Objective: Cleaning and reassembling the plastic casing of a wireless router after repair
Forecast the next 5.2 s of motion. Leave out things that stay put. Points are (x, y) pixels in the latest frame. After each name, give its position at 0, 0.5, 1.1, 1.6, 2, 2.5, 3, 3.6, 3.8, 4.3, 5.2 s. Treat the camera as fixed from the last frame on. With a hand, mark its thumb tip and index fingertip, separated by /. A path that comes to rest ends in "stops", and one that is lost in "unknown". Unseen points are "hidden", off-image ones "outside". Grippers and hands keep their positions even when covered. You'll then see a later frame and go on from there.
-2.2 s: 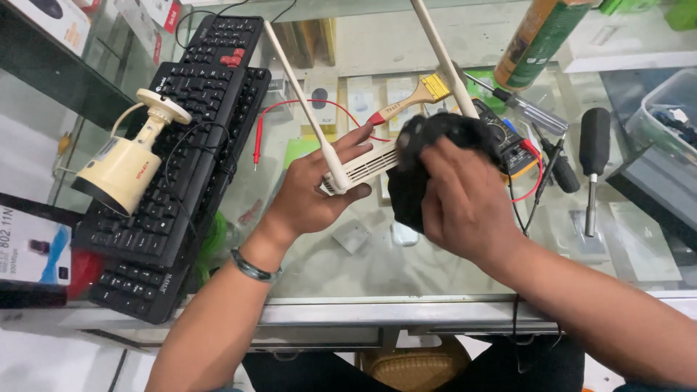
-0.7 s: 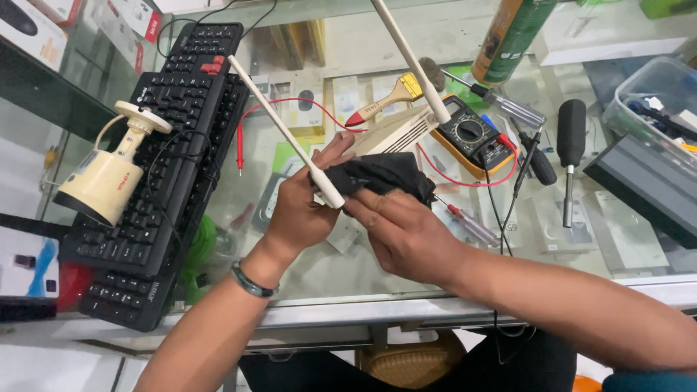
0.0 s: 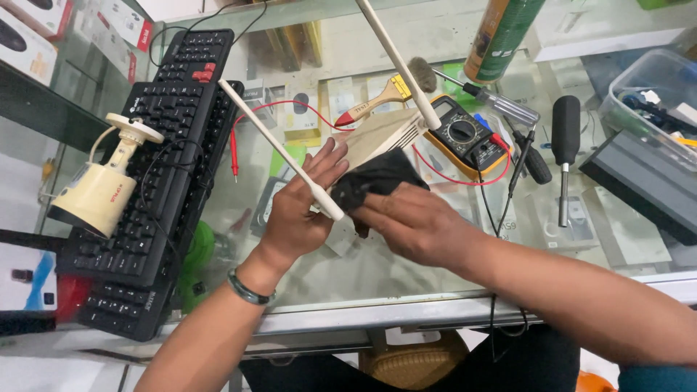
cream wireless router with two antennas: (376, 144) (362, 145) (370, 157) (351, 185) (273, 120) (323, 144) (359, 142) (304, 136) (302, 137) (321, 147) (348, 143)
black cleaning cloth: (376, 179) (403, 194) (411, 217) (420, 208) (377, 211) (363, 166) (315, 160) (366, 144) (362, 142) (371, 126) (316, 165)
left hand: (347, 194)/(350, 165) (347, 189)/(336, 155) (301, 204)/(283, 122) (305, 168)/(326, 152) (252, 149)/(253, 110) (245, 168)/(319, 128) (262, 166)/(324, 146) (264, 193)/(270, 118) (263, 166)/(262, 110) (280, 157)/(283, 125) (240, 186)/(292, 131)
right hand: (376, 219)/(358, 208) (429, 147)/(414, 151) (420, 142)/(405, 151) (411, 154)/(385, 158) (377, 222)/(382, 170) (377, 191)/(366, 159) (330, 222)/(301, 208) (379, 191)/(352, 173) (378, 191)/(350, 175) (333, 202)/(341, 133) (320, 269)/(296, 219)

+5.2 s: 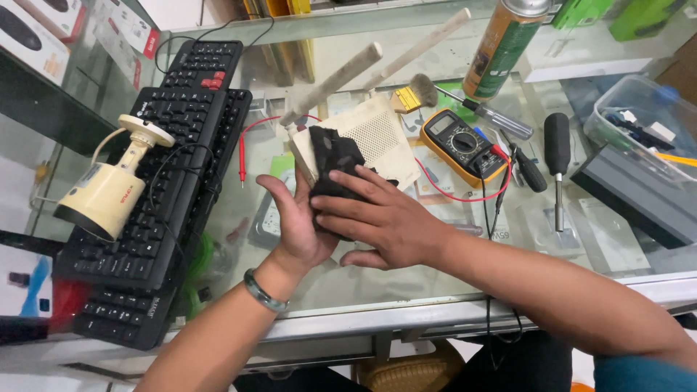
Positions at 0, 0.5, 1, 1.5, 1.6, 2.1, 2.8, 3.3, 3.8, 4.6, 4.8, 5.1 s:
cream wireless router with two antennas: (363, 150) (352, 143) (337, 147) (345, 154) (346, 156) (335, 147) (339, 147) (337, 158) (358, 155) (357, 159) stops
black cleaning cloth: (335, 169) (292, 129) (321, 181) (325, 193) (327, 200) (336, 170) (333, 171) (346, 164) (335, 185) (353, 198) (347, 190) (345, 191)
left hand: (259, 188)/(308, 137) (239, 168)/(299, 123) (292, 141)/(283, 133) (269, 143)/(310, 130) (274, 138)/(298, 132) (274, 149)/(303, 138) (281, 147)/(297, 148) (281, 149)/(305, 151) (289, 156)/(305, 162) (299, 161)/(307, 161) stops
right hand: (338, 269)/(315, 220) (276, 203)/(273, 167) (350, 225)/(334, 221) (343, 217)/(335, 221) (347, 214)/(340, 225) (357, 214)/(328, 208) (340, 214)/(322, 197) (353, 197)/(335, 180) (360, 205)/(324, 206) (353, 224)/(338, 207) (357, 213)/(337, 208) (352, 214)/(340, 213)

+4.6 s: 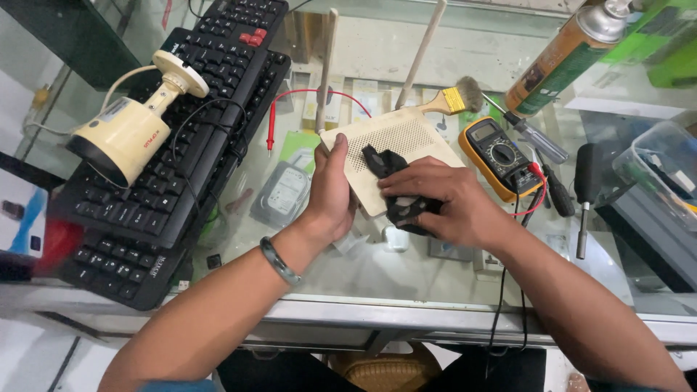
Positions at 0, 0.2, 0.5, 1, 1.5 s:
cream wireless router with two antennas: (396, 148) (395, 149) (393, 149) (393, 149) (376, 140)
black cleaning cloth: (399, 187) (392, 177) (390, 178) (389, 182) (454, 166)
left hand: (339, 138)/(340, 140) (337, 137)/(339, 140) (336, 137)/(339, 140) (337, 135)/(339, 137) (321, 125)/(331, 123)
right hand: (392, 214)/(382, 193) (396, 204)/(379, 194) (391, 203)/(381, 200) (393, 202)/(381, 203) (450, 168)/(449, 132)

